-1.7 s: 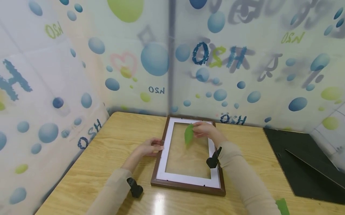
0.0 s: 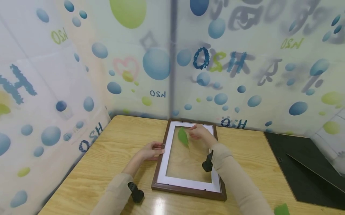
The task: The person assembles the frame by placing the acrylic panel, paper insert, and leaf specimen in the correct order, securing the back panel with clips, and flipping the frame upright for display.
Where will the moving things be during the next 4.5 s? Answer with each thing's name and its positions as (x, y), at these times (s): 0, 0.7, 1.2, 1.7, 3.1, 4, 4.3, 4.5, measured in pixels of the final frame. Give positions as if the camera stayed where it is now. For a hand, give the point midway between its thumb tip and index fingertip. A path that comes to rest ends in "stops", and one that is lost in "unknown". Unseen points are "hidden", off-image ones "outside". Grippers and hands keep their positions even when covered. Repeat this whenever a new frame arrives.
broad green leaf: (266, 214) (266, 214) (266, 214) (266, 214) outside (259, 201) (247, 183) (242, 175)
right hand: (186, 132) (203, 140) (216, 144) (233, 158) (260, 198) (255, 183) (248, 170) (242, 162)

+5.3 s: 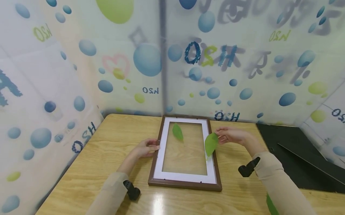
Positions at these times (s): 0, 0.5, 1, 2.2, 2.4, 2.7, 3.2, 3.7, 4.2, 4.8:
broad green leaf: (211, 144) (202, 138) (196, 134) stops
right hand: (212, 134) (202, 129) (194, 126) (196, 121) (199, 123) (211, 128) (223, 135) (237, 151) (256, 173) (272, 192)

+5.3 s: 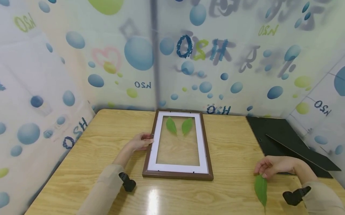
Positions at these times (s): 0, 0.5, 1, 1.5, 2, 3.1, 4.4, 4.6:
long green leaf: (261, 189) (247, 172) (232, 159) (212, 147) (192, 142) (181, 147) stops
right hand: (258, 175) (244, 159) (228, 147) (208, 136) (188, 131) (178, 130) (218, 129) (226, 127)

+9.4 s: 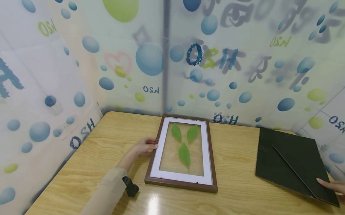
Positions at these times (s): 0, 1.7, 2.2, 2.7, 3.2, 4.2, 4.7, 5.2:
black back panel with stand: hidden hidden hidden hidden (192, 145) (185, 145) stops

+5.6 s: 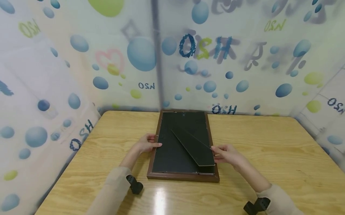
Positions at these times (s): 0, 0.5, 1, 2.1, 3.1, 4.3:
right hand: (209, 148) (210, 153) (209, 158) stops

